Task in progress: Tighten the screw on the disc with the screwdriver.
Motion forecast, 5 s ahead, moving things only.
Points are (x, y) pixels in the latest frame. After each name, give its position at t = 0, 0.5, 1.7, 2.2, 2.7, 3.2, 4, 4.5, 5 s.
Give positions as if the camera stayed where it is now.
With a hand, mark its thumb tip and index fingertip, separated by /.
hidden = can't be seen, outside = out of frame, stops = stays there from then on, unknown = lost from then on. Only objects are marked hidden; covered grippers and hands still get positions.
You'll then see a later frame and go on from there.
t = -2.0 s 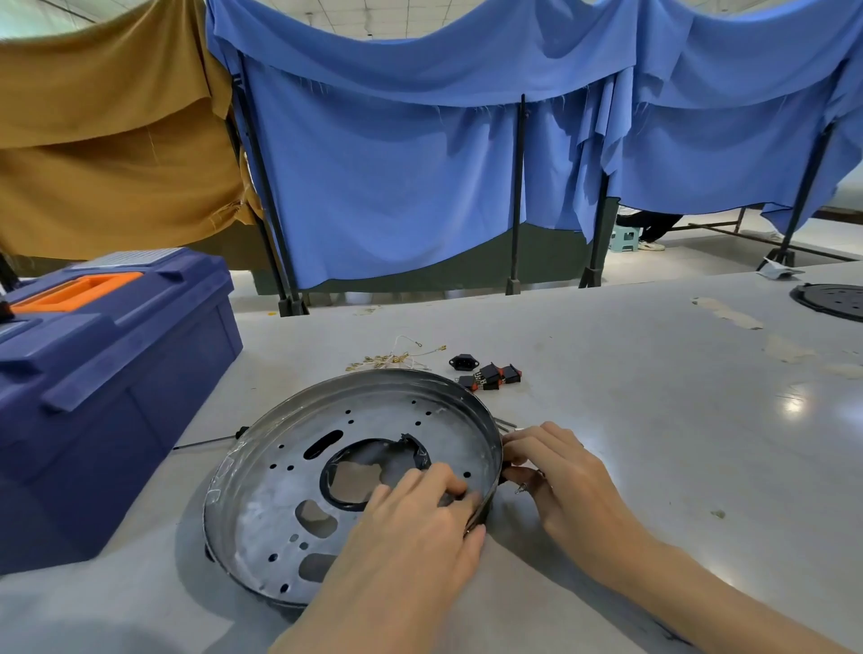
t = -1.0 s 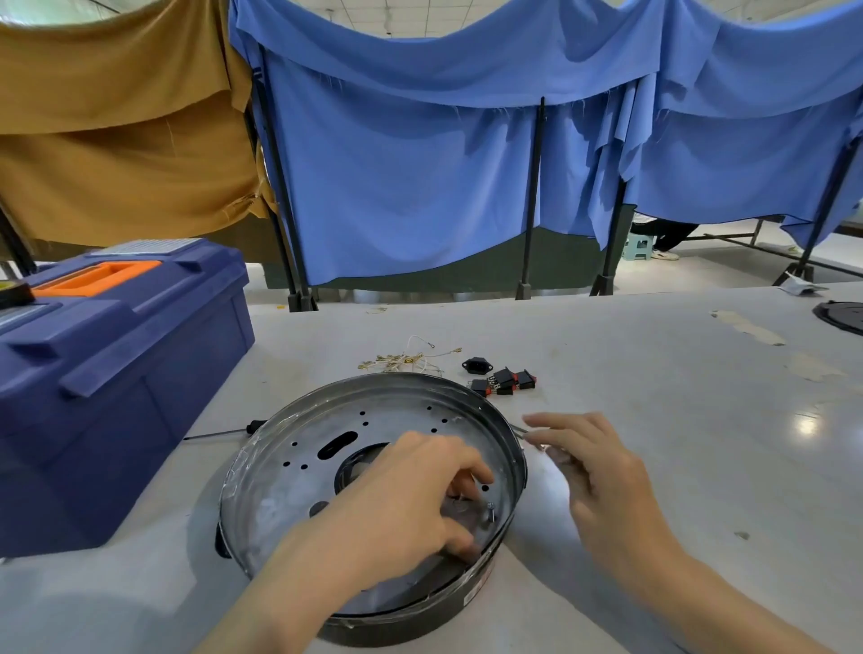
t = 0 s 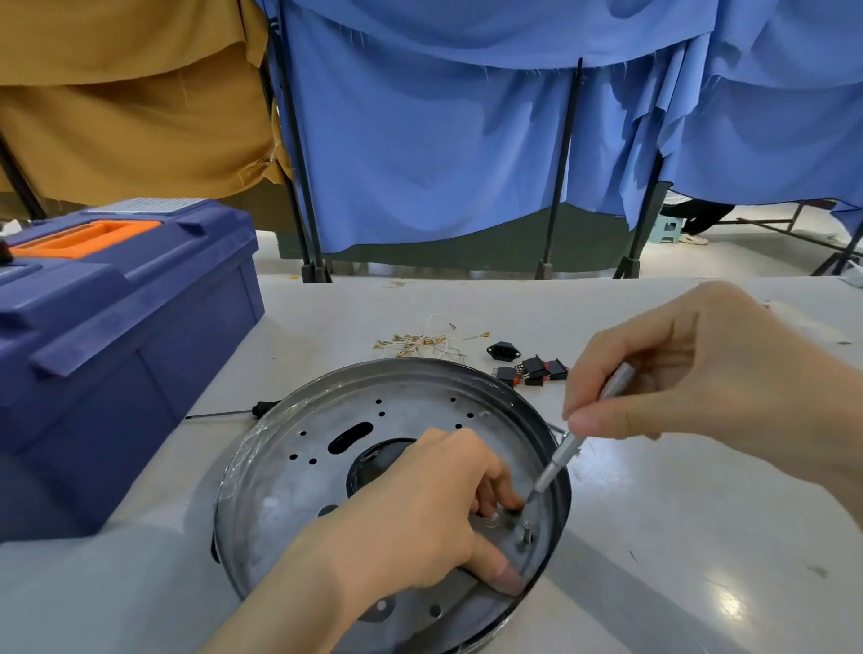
slim silver screwdriver: (572, 441) (542, 458) (529, 487) (533, 479) (546, 484) (545, 450) (540, 450) (559, 447) (559, 446)
left hand: (530, 593)/(525, 516) (527, 588)/(525, 507) (544, 509)/(528, 509) (560, 511)/(542, 512) (554, 508)/(547, 518) (567, 530)/(548, 532) (521, 498)/(545, 522) (521, 501)/(544, 530) (563, 500)/(547, 504)
right hand: (576, 445)/(568, 416) (518, 443)/(529, 422) (471, 472)/(563, 467) (503, 439)/(540, 448) (498, 457)/(552, 460) (495, 483)/(561, 477) (506, 475)/(532, 458) (497, 469)/(567, 462) (499, 465)/(575, 475)

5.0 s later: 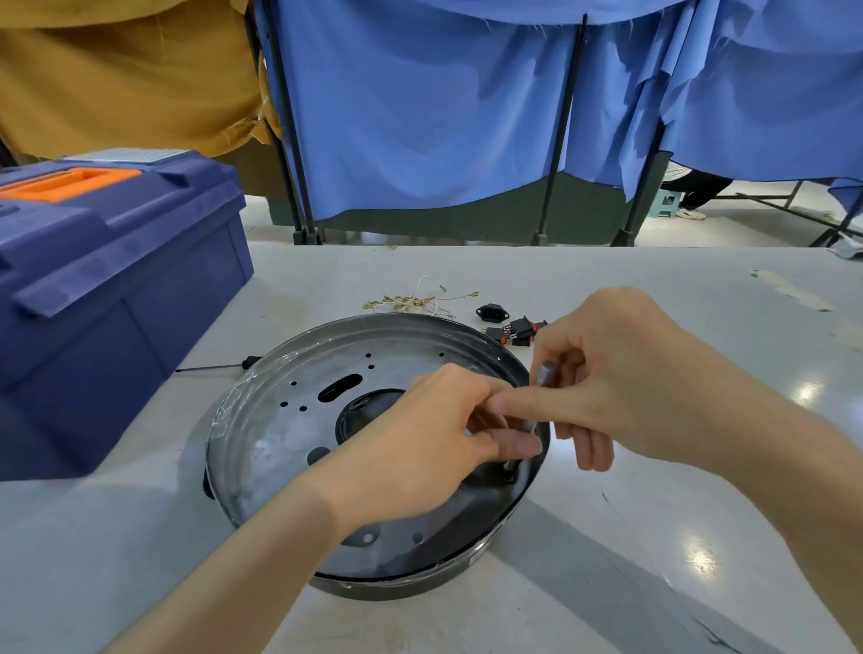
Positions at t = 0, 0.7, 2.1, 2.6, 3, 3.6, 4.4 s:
slim silver screwdriver: (538, 387) (503, 397) (532, 411) (528, 427) (521, 419) (524, 427) (521, 415)
left hand: (541, 439)/(526, 444) (519, 444)/(526, 450) (540, 440)/(527, 447) (550, 452)/(534, 442) (539, 453)/(534, 437) (571, 477)/(532, 456) (518, 446)/(537, 431)
right hand: (480, 402)/(552, 413) (462, 423)/(530, 453) (523, 397)/(537, 401) (480, 391)/(575, 415) (501, 395)/(531, 400) (484, 412)/(532, 411) (497, 391)/(509, 388)

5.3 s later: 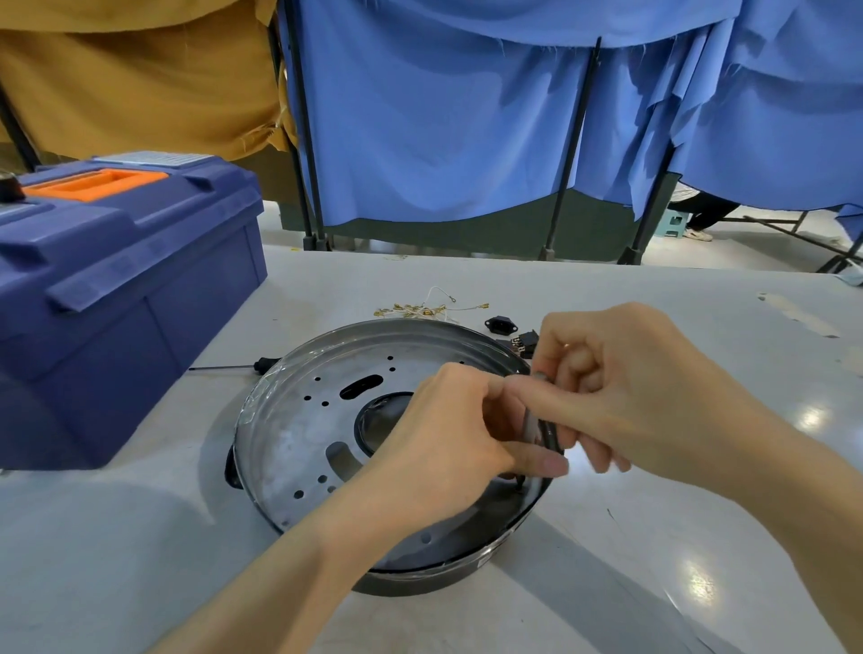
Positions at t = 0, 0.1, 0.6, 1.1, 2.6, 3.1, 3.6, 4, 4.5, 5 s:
slim silver screwdriver: (530, 429) (534, 430) (529, 432) (534, 435) (531, 445) (537, 442) (534, 435) (541, 444) stops
left hand: (570, 468)/(538, 444) (549, 464)/(538, 455) (512, 459)/(542, 461) (523, 461)/(557, 459) (562, 494)/(546, 470) (576, 498)/(559, 468) (515, 467)/(548, 465) (518, 465)/(540, 457) (586, 488)/(544, 463) (518, 471)/(547, 470)
right hand: (504, 380)/(544, 398) (503, 386)/(551, 399) (494, 395)/(529, 402) (493, 411)/(540, 396) (513, 405)/(555, 438) (514, 402)/(547, 420) (501, 405)/(526, 411) (498, 391)/(569, 433) (509, 416)/(540, 426) (490, 416)/(542, 428)

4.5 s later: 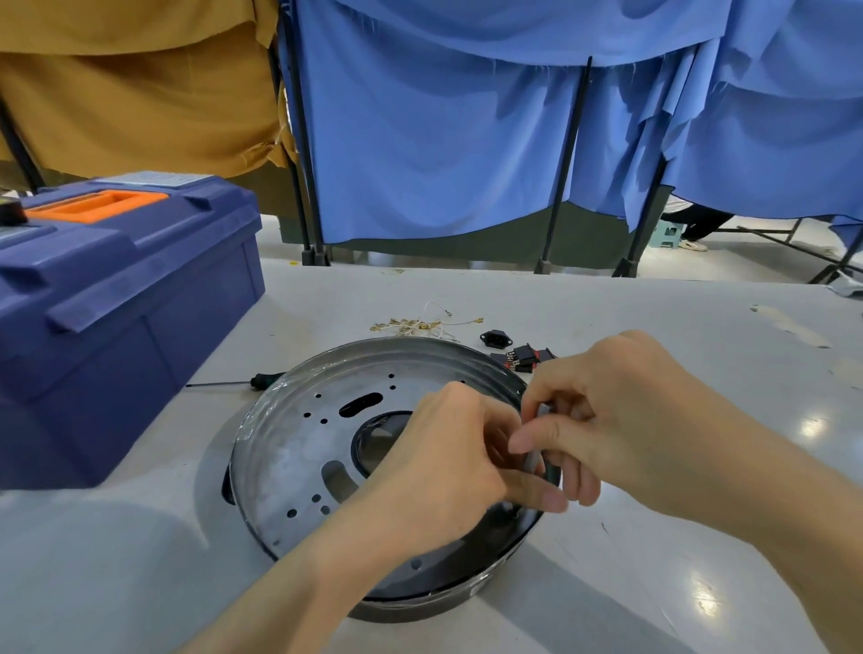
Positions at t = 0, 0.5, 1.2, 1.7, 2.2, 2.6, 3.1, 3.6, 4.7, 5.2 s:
slim silver screwdriver: (531, 458) (524, 459) (515, 431) (527, 460) (524, 455) (519, 459) (526, 456) (530, 459) (516, 464) (520, 465)
left hand: (577, 503)/(536, 478) (510, 486)/(539, 485) (473, 473)/(530, 481) (552, 507)/(545, 492) (517, 493)/(545, 506) (506, 502)/(515, 481) (553, 501)/(539, 494) (555, 508)/(540, 489) (514, 489)/(531, 477) (487, 473)/(528, 481)
right hand: (500, 432)/(530, 442) (479, 433)/(532, 444) (487, 440)/(549, 489) (509, 441)/(521, 448) (487, 429)/(523, 441) (508, 445)/(509, 447) (504, 429)/(516, 428) (512, 420)/(531, 431) (494, 420)/(522, 436) (500, 414)/(563, 451)

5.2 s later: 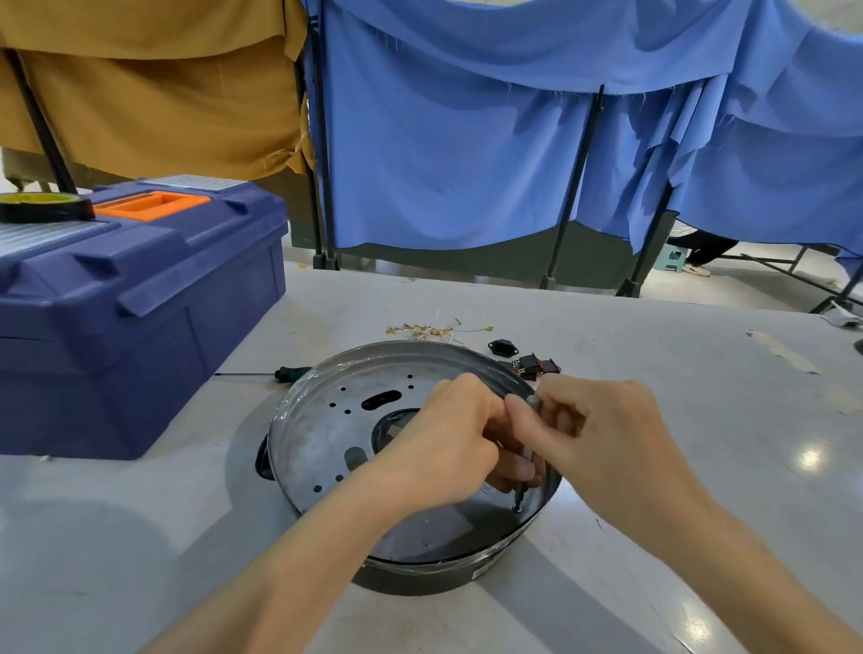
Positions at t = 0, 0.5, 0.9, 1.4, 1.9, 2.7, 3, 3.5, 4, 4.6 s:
round perforated metal disc: (414, 458) (414, 458) (414, 458) (414, 458) (414, 458) (414, 458) (422, 456) (418, 467) (404, 490) (399, 490)
slim silver screwdriver: (526, 453) (534, 468) (533, 463) (528, 459) (530, 439) (544, 402) (548, 392) (550, 396) (548, 402) (557, 387)
left hand: (494, 464)/(531, 470) (518, 481)/(525, 483) (554, 492)/(535, 478) (531, 491)/(536, 479) (513, 489)/(543, 479) (463, 436)/(483, 425) (412, 372)/(418, 340) (365, 360)/(374, 345) (374, 372)/(401, 365) (346, 372)/(394, 341)
right hand: (510, 408)/(564, 443) (485, 370)/(531, 424) (541, 446)/(497, 390) (495, 422)/(530, 439) (502, 430)/(542, 453) (591, 325)/(592, 373) (534, 403)/(569, 399) (546, 408)/(578, 403) (528, 410)/(575, 426) (539, 402)/(538, 399)

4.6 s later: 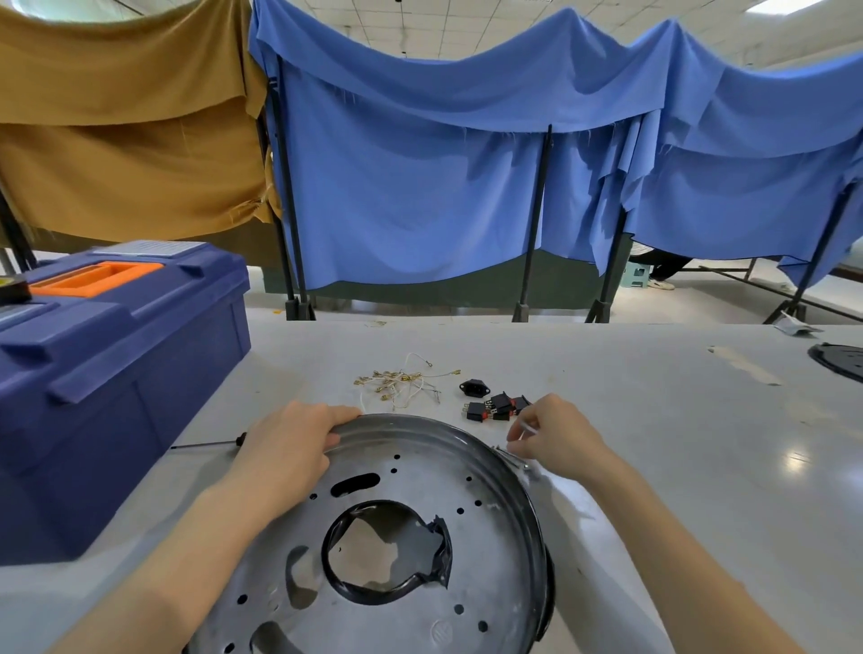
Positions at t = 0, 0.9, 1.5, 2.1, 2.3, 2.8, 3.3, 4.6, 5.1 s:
slim silver screwdriver: (527, 427) (508, 395) (471, 410) hidden hidden hidden hidden hidden (537, 507)
small silver screw: hidden (464, 422) (451, 462) hidden hidden hidden hidden hidden hidden
left hand: (308, 435)/(358, 396) (399, 425)/(400, 384) (444, 450)/(451, 449) (453, 452)/(465, 448) (453, 454)/(466, 445) (461, 452)/(467, 448) (460, 461)/(458, 457) (452, 469)/(467, 474) (465, 489)/(464, 469)
right hand: (511, 445)/(510, 442) (471, 416)/(471, 417) (453, 421)/(473, 452) (444, 421)/(489, 453) (444, 422)/(487, 457) stops

